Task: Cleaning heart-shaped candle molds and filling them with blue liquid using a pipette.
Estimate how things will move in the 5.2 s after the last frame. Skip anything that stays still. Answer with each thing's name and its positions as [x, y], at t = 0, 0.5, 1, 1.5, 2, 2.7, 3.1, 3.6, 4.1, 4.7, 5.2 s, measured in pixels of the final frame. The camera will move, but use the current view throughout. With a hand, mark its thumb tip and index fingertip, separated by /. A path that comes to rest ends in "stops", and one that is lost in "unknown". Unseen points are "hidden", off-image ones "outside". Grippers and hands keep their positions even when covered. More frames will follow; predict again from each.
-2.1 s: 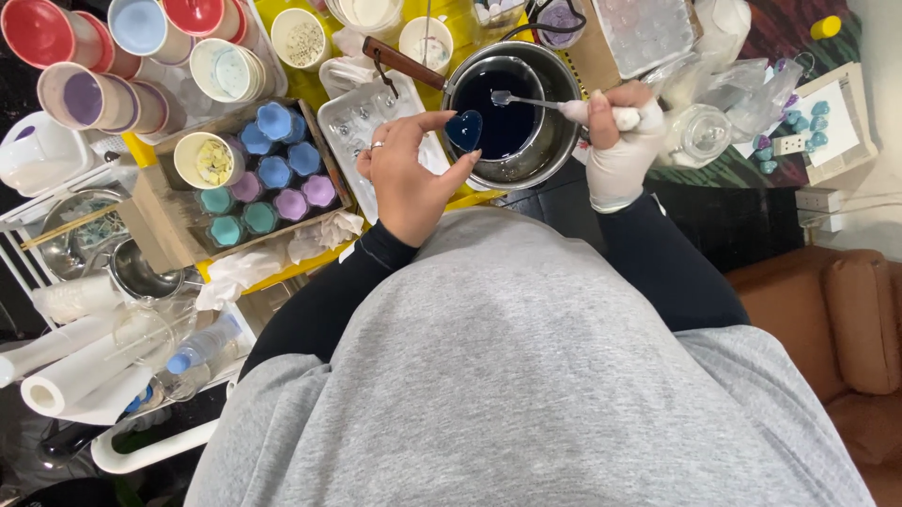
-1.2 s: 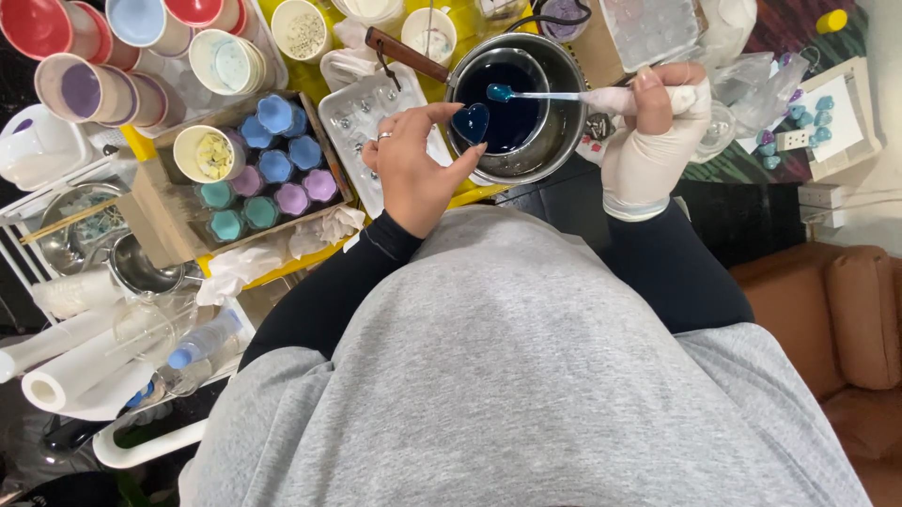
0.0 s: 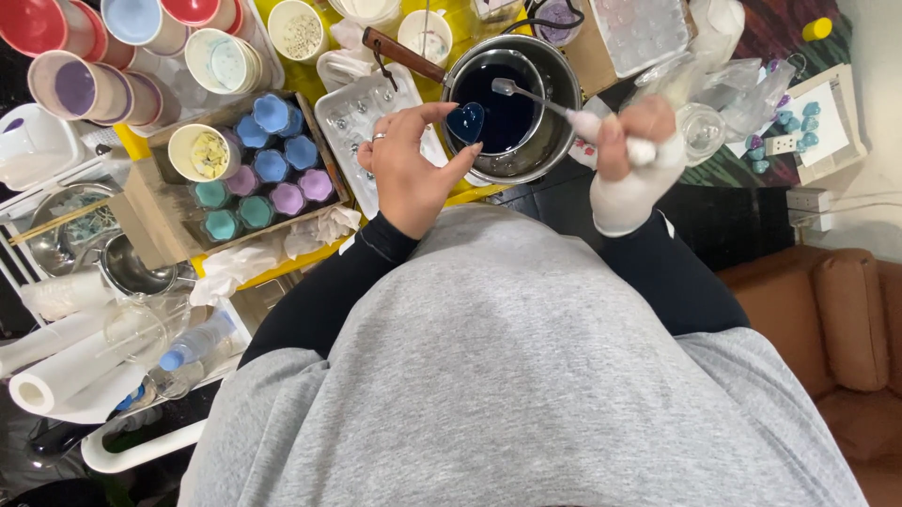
small heart-shaped candle mold: [465, 123] [434, 134] [455, 128] [470, 130] [477, 129] [482, 125] [488, 120] [504, 114] [503, 121] [494, 124] [480, 121]
long metal spoon with pink wrapped handle: [575, 118] [549, 102] [569, 103] [559, 142] [577, 140] [595, 90] [605, 82] [613, 94] [592, 132] [596, 131] [579, 103]
left hand: [476, 152]/[452, 113] [448, 159]/[421, 126] [463, 155]/[441, 118] [478, 157]/[457, 119] [487, 156]/[463, 121] [493, 150]/[471, 121] [499, 144]/[477, 115] [513, 142]/[491, 104] [511, 148]/[490, 111] [502, 153]/[480, 116] [491, 150]/[468, 116]
right hand: [602, 129]/[616, 139] [587, 84]/[588, 89] [619, 87]/[620, 94] [594, 145]/[608, 153] [604, 149]/[615, 156] [628, 76]/[632, 83] [651, 58]/[654, 61] [667, 71]/[672, 73] [629, 134]/[640, 150] [610, 149]/[622, 166] [616, 88]/[617, 95]

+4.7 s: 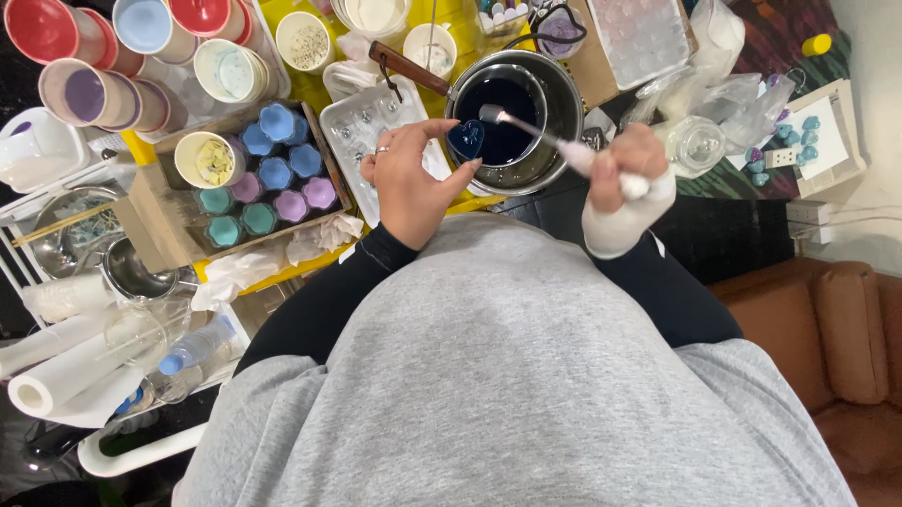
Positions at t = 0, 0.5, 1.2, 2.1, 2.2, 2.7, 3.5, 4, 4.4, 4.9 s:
long metal spoon with pink wrapped handle: [567, 148] [553, 119] [571, 135] [566, 150] [564, 135] [564, 119] [562, 143] [544, 163] [554, 123] [566, 115]
right hand: [580, 166]/[591, 183] [588, 106]/[590, 112] [619, 120]/[621, 126] [578, 170]/[595, 181] [578, 146]/[595, 162] [606, 100]/[607, 103] [603, 135]/[606, 141] [560, 184]/[577, 196] [581, 116]/[585, 129] [613, 98]/[613, 102]

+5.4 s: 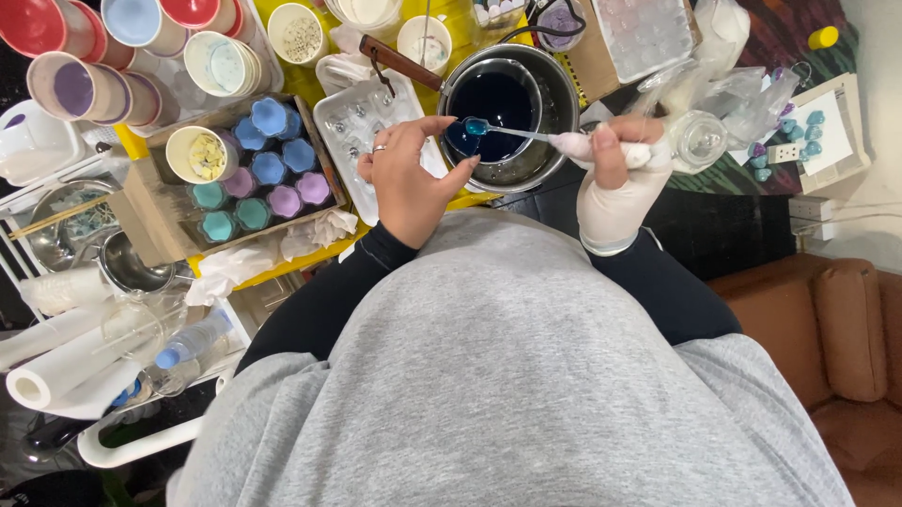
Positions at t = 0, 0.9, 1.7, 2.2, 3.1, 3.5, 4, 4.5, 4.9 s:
long metal spoon with pink wrapped handle: [560, 141] [564, 125] [554, 115] [563, 112] [544, 170] [575, 128] [562, 111] [581, 115] [572, 141]
right hand: [604, 132]/[606, 138] [585, 130]/[595, 144] [591, 100]/[592, 107] [610, 96]/[608, 98] [565, 184]/[582, 196] [609, 135]/[615, 147] [602, 96]/[605, 98] [636, 100]/[637, 103] [617, 134]/[619, 142]

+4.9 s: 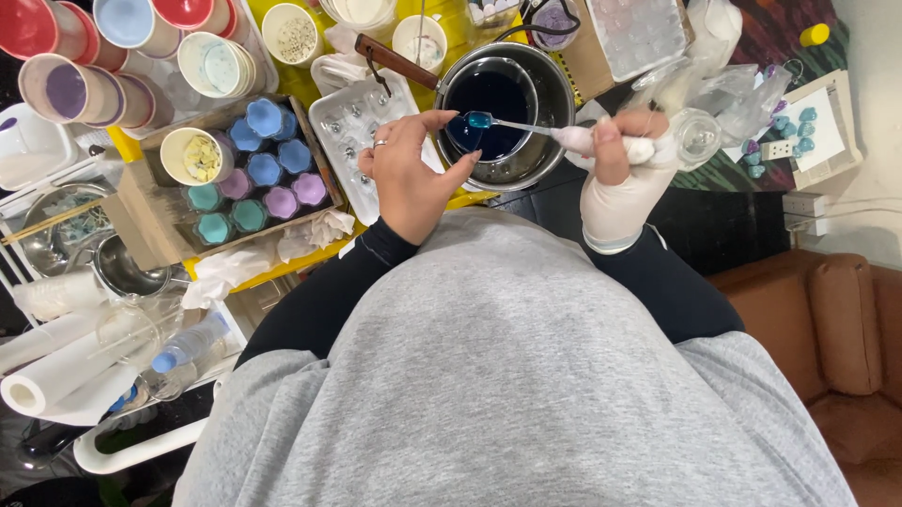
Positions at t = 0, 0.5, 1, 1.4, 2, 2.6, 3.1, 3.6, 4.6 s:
long metal spoon with pink wrapped handle: [561, 134] [539, 168] [574, 115] [572, 104] [592, 102] [562, 151] [580, 105] [571, 98] [558, 135]
left hand: [474, 160]/[451, 122] [472, 158]/[449, 120] [480, 160]/[455, 123] [487, 154]/[461, 123] [486, 148]/[464, 114] [489, 155]/[465, 119] [490, 151]/[466, 117] [483, 152]/[458, 119] [474, 154]/[450, 118]
right hand: [605, 126]/[608, 134] [555, 185]/[571, 201] [610, 109]/[613, 117] [609, 87]/[613, 91] [647, 84]/[649, 86] [591, 160]/[607, 169] [604, 107]/[613, 122] [614, 77]/[614, 80] [598, 133]/[602, 144]

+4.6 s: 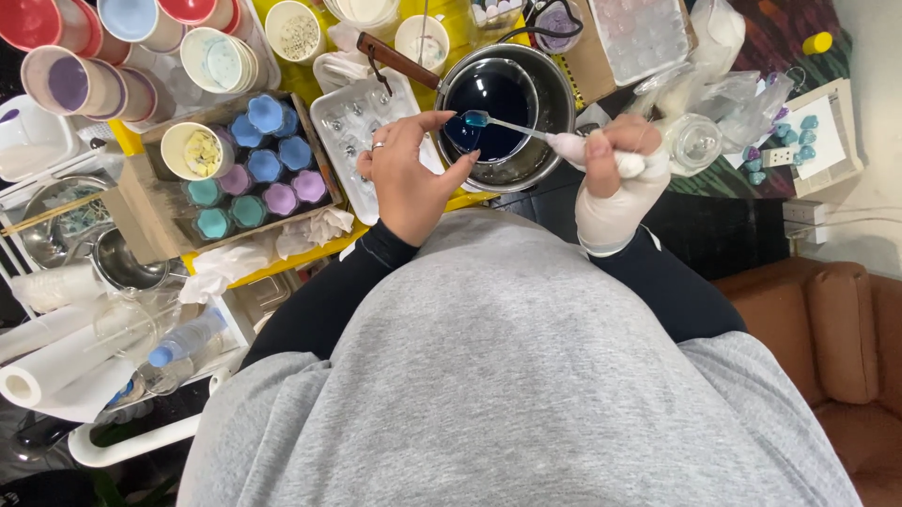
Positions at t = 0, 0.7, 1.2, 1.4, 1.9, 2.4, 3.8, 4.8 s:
small heart-shaped candle mold: [462, 132] [466, 131] [481, 136] [487, 142] [497, 160] [453, 166] [354, 165] [388, 172]
long metal spoon with pink wrapped handle: [557, 141] [582, 127] [550, 130] [557, 134] [575, 133] [550, 138] [532, 135] [532, 135]
left hand: [473, 158]/[449, 122] [476, 158]/[452, 122] [492, 162]/[466, 128] [500, 166]/[474, 137] [512, 182]/[485, 157] [468, 192]/[443, 163] [357, 190]/[342, 155] [378, 217]/[355, 174]
right hand: [597, 141]/[600, 151] [619, 133]/[625, 136] [562, 152]/[579, 136] [571, 158]/[581, 145] [591, 158]/[601, 141] [566, 176]/[584, 149] [340, 186]/[354, 136] [382, 184]/[390, 145]

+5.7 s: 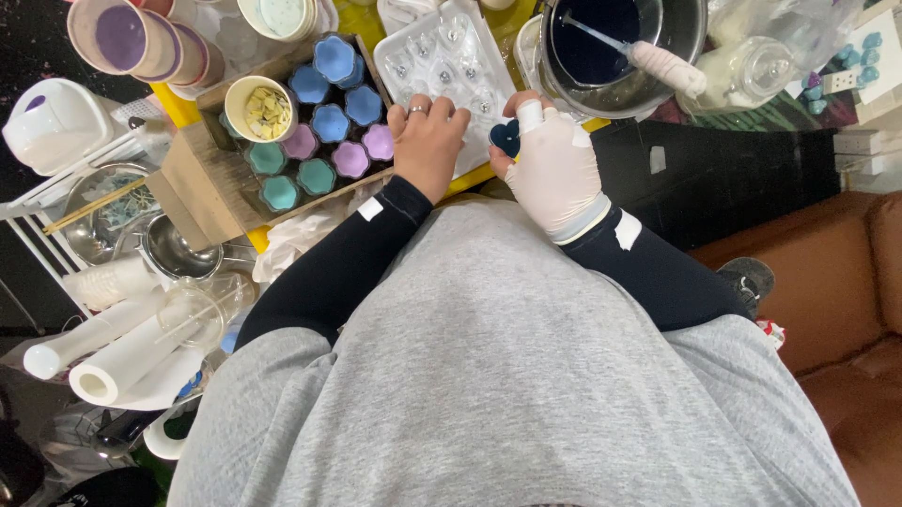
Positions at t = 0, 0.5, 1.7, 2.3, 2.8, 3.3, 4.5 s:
small heart-shaped candle mold: [506, 137] [511, 140] [483, 142] [482, 139] [478, 147] [461, 155] [461, 155]
left hand: [459, 143]/[461, 121] [453, 146]/[448, 99] [436, 161]/[415, 154] [441, 167]/[422, 162] [434, 171]/[416, 163] [426, 168]/[406, 157] [417, 196]/[408, 193]
right hand: [493, 149]/[512, 112] [499, 152]/[518, 117] [481, 155]/[486, 121] [481, 150]/[485, 116] [473, 159]/[483, 122] [536, 115]/[499, 124] [433, 174]/[446, 158]

